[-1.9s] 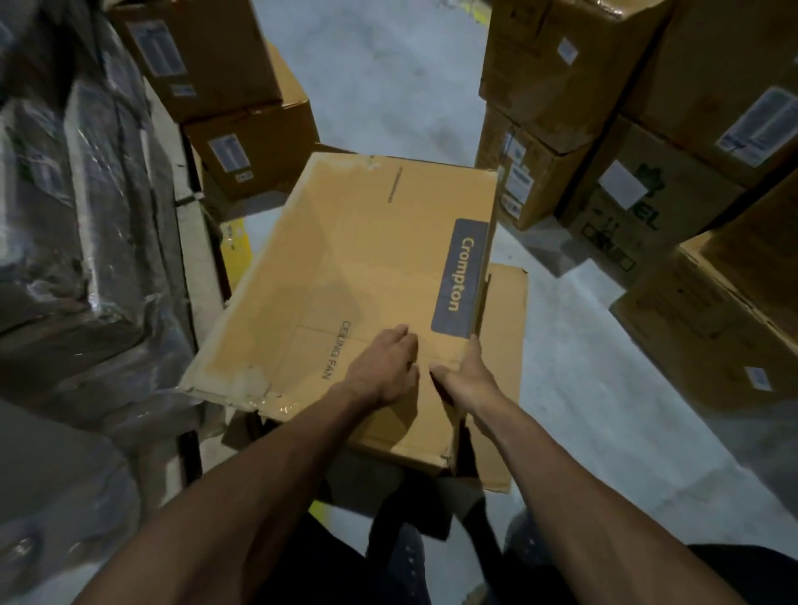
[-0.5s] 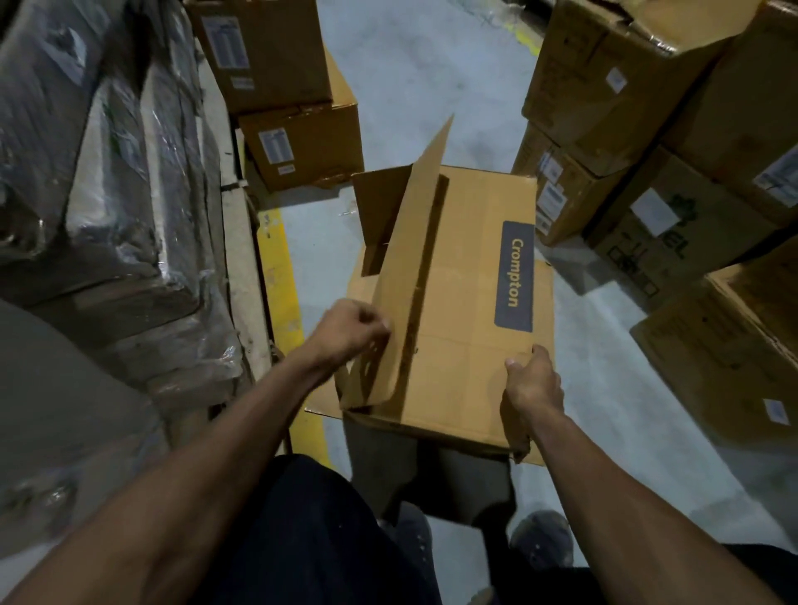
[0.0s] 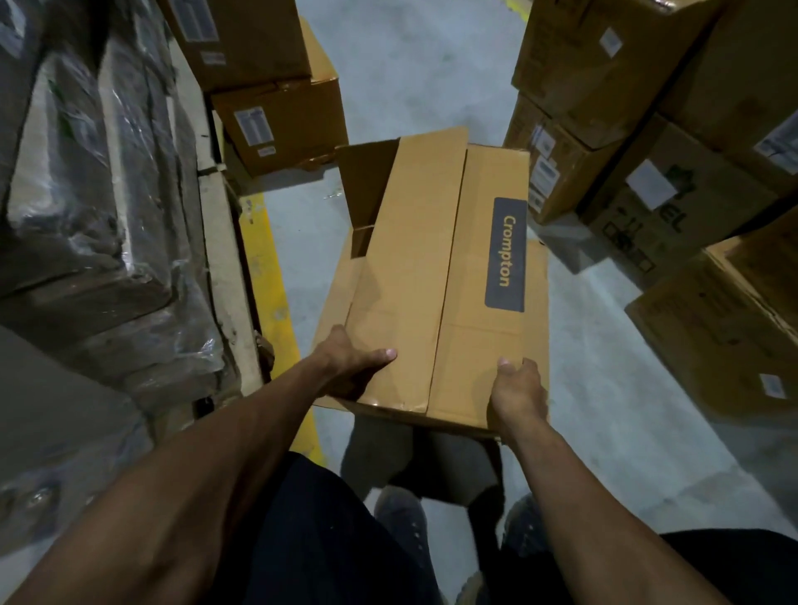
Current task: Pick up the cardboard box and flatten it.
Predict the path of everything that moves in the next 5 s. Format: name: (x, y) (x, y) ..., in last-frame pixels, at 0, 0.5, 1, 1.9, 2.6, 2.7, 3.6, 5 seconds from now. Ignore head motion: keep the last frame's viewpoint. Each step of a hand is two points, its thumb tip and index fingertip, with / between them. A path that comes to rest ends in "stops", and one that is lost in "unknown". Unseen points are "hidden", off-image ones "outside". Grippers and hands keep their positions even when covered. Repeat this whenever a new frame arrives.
Crompton ceiling fan cardboard box: (436, 284) (430, 246) (420, 275) (437, 263) (442, 264) (438, 279) (427, 352) (460, 312)
left hand: (403, 351)/(347, 336) (426, 287)/(380, 261) (497, 388)/(485, 374) (427, 323)/(407, 325) (440, 361)/(435, 369) (440, 404)/(427, 390) (441, 497)/(449, 473) (369, 291)/(364, 281)
right hand: (511, 358)/(519, 363) (505, 338)/(494, 349) (498, 322)/(492, 352) (525, 322)/(527, 327) (510, 339)/(519, 336) (508, 357)/(528, 339) (539, 455)/(547, 426) (501, 287)/(513, 251)

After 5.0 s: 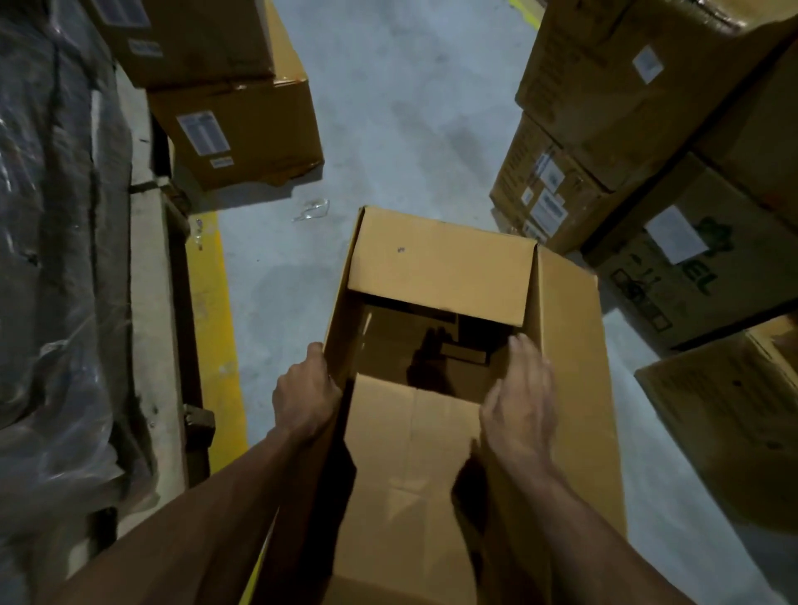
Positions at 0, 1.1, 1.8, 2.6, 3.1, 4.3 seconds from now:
Crompton ceiling fan cardboard box: (443, 412) (443, 354) (437, 375) (420, 419) (391, 427) (423, 378)
left hand: (326, 373)/(320, 357) (332, 371)/(329, 352) (334, 375)/(327, 354) (320, 384)/(308, 360) (389, 483)/(379, 453) (436, 546)/(416, 504)
right hand: (496, 381)/(513, 335) (431, 239)/(455, 202) (486, 330)/(508, 287) (530, 460)/(524, 448) (572, 472)/(561, 458) (631, 460)/(623, 441)

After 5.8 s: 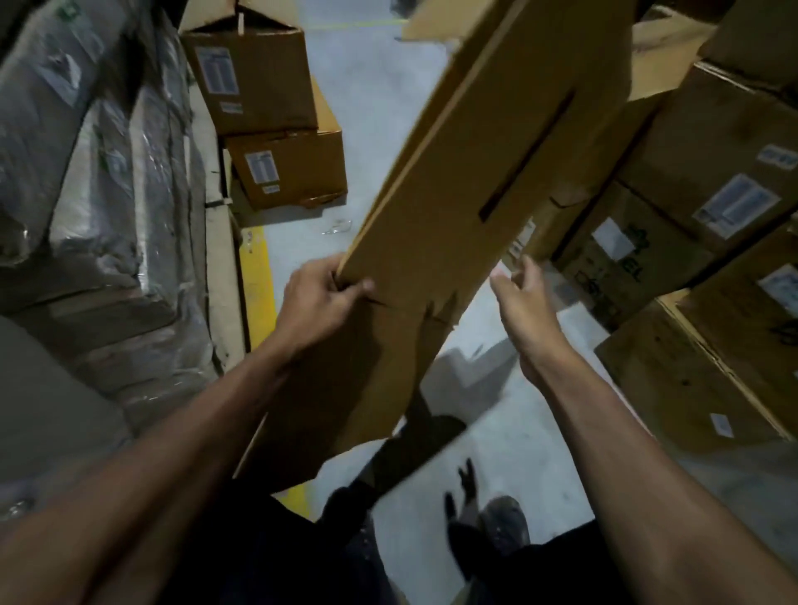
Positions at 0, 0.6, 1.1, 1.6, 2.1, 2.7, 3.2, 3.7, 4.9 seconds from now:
Crompton ceiling fan cardboard box: (430, 237) (408, 232) (455, 275) (523, 197) (477, 207) (403, 126) outside outside outside
left hand: (368, 283)/(371, 271) (374, 171)/(372, 176) (399, 82)/(395, 101) outside outside outside unknown
right hand: (496, 263)/(525, 249) (504, 331)/(497, 336) (618, 211)/(600, 211) outside outside outside unknown

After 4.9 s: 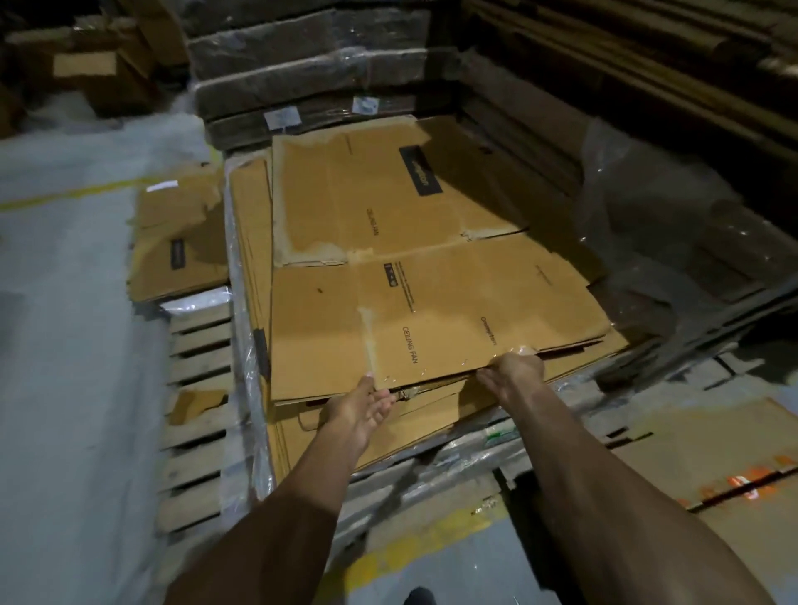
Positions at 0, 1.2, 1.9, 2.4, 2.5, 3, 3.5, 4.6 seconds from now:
Crompton ceiling fan cardboard box: (418, 256) (496, 278) (496, 278) (496, 278) (496, 278) (496, 278) (496, 278) hidden
cardboard box with orange logo tape: (711, 493) (711, 493) (705, 490) (699, 493) (705, 496) (686, 543) outside outside
left hand: (375, 378)/(379, 389) (657, 467)/(639, 444) (712, 467)/(677, 437) (701, 470)/(661, 431) (708, 471)/(664, 432) (687, 508)/(636, 452) outside/(529, 546) outside
right hand: (490, 366)/(495, 362) (747, 558)/(780, 595) (764, 529)/(790, 578) (762, 531)/(785, 573) (771, 535)/(794, 577) (757, 598)/outside outside outside

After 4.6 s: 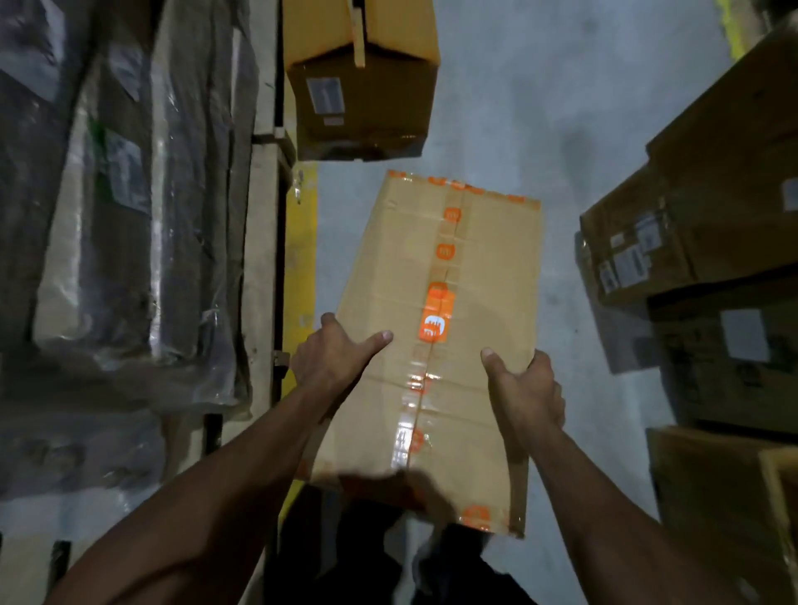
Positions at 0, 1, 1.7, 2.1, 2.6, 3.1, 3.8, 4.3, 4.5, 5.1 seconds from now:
cardboard box with orange logo tape: (430, 343) (436, 370) (432, 449) (428, 566) (468, 490) (484, 453) (463, 578) (442, 539) (444, 535) (454, 458)
left hand: (387, 329)/(331, 323) (389, 409)/(358, 390) (368, 452)/(336, 410) (383, 492)/(361, 429) (377, 575)/(354, 472) (396, 507)/(371, 433) (413, 560)/(358, 436) (412, 449)/(363, 369) (402, 465)/(331, 389) (388, 492)/(344, 462)
right hand: (489, 347)/(523, 355) (474, 427)/(499, 427) (522, 497)/(536, 477) (544, 569)/(614, 533) (585, 446)/(660, 407) (488, 544)/(576, 503) (606, 559)/(676, 506) (564, 478)/(624, 434) (558, 488)/(695, 477) (475, 513)/(529, 488)

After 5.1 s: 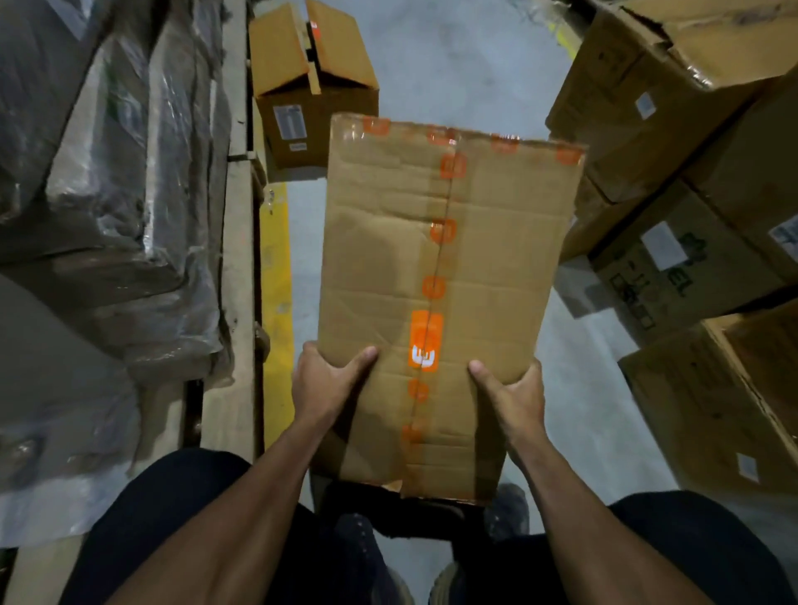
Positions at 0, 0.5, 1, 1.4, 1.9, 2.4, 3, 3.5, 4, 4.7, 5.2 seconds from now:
cardboard box with orange logo tape: (434, 306) (424, 319) (421, 318) (422, 318) (411, 315) (398, 322) (406, 322) (411, 318) (425, 322) (442, 296) (447, 297)
left hand: (378, 347)/(333, 351) (390, 376)/(341, 336) (419, 374)/(414, 339) (433, 370)/(417, 351) (368, 343)/(353, 325) (358, 340)/(330, 307) (345, 344)/(322, 315) (348, 342)/(317, 317) (350, 340)/(321, 317) (421, 331)/(415, 311) (435, 343)/(415, 355)
right hand: (463, 359)/(511, 353) (452, 375)/(483, 343) (453, 376)/(481, 343) (449, 376)/(479, 342) (450, 376)/(479, 343) (455, 375)/(483, 340) (404, 377)/(402, 365) (489, 373)/(505, 367) (487, 362)/(517, 352) (477, 328)/(488, 304) (461, 358)/(481, 381)

